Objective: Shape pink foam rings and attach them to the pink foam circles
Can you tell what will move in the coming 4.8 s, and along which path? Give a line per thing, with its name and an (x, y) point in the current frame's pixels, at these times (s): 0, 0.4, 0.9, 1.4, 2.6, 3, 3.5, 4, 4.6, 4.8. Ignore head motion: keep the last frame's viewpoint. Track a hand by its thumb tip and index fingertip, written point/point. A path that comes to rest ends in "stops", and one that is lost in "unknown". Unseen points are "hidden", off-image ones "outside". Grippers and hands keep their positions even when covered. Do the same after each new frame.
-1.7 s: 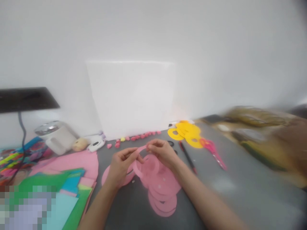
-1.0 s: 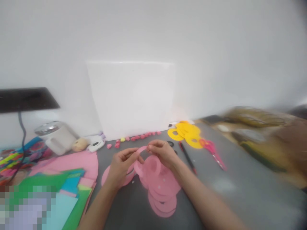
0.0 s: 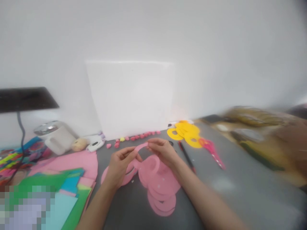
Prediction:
pink spiral foam strip: (149, 161) (148, 161) (146, 161) stops
left hand: (137, 151)/(140, 152) (137, 151)/(139, 151) (139, 151)/(141, 152) (139, 150)/(140, 148) (141, 151)/(143, 160) (142, 152)/(143, 160) (141, 151)/(143, 156) (141, 151)/(143, 154) (142, 151)/(142, 150) (141, 151)/(142, 151)
right hand: (149, 145)/(149, 142) (150, 144)/(148, 143) (148, 146)/(149, 145) (149, 145)/(149, 144) (146, 149)/(147, 147) (146, 149)/(148, 148) (147, 148)/(147, 146) (147, 147)/(146, 145) stops

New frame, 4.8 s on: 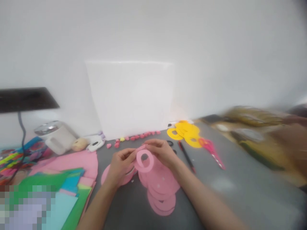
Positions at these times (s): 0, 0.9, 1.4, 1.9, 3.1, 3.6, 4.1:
left hand: (141, 151)/(142, 150) (142, 151)/(142, 150) (140, 151)/(140, 151) (139, 150)/(140, 149) (140, 151)/(141, 155) stops

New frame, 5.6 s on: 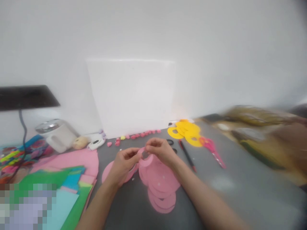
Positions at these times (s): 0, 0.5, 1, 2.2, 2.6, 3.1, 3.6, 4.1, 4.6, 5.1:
pink spiral foam strip: (145, 157) (143, 156) (143, 156) (145, 156) (147, 155) (145, 154) (144, 152) (143, 152) (140, 152) (140, 151)

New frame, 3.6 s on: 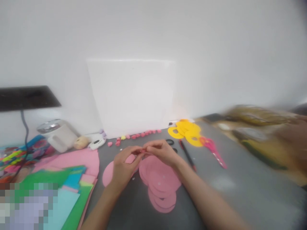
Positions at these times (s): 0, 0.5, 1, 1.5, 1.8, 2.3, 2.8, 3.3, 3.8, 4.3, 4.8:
left hand: (142, 153)/(143, 153) (142, 154)/(143, 154) (141, 154)/(144, 154) (142, 152)/(141, 150) (141, 152)/(141, 151) (140, 152)/(140, 150) (139, 151)/(138, 149) (140, 151)/(138, 148) (140, 150)/(138, 148) (140, 151)/(139, 149) (140, 152)/(140, 150)
right hand: (147, 150)/(144, 151) (146, 150)/(145, 148) (146, 150)/(142, 149) stops

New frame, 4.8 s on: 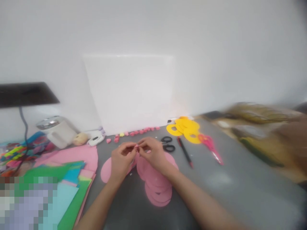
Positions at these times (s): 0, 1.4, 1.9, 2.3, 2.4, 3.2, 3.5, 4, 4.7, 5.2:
pink spiral foam strip: (137, 147) (140, 145) (137, 148) (139, 146) (138, 146) (132, 142) (130, 142) (128, 146) (128, 142) (123, 140)
thin white tape roll: hidden hidden hidden hidden hidden (126, 160) (126, 160) (128, 159) (129, 153) (127, 153)
right hand: (141, 147)/(140, 150) (142, 145)/(143, 148) (140, 149)/(141, 153) (142, 146)/(142, 151) (142, 147)/(143, 152) (143, 144)/(140, 144) (141, 148)/(138, 148) (135, 162)/(138, 160) (136, 150)/(136, 154) (142, 142)/(139, 142)

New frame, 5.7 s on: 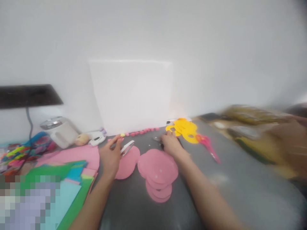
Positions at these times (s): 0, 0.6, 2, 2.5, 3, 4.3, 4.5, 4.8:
pink spiral foam strip: (119, 139) (116, 138) hidden (117, 139) (115, 139) (122, 141) (123, 140) (126, 142)
black-handled scissors: (161, 142) (147, 135) (135, 161) (135, 162) (138, 165) (141, 156) stops
thin white tape roll: (126, 149) (127, 150) hidden (126, 150) (125, 152) (126, 158) stops
right hand: (167, 145)/(162, 144) (148, 136)/(144, 134) (137, 163)/(130, 173) (132, 165)/(131, 171) (140, 189)/(131, 176) (144, 160)/(141, 156) (145, 159)/(141, 153) (147, 158)/(142, 152)

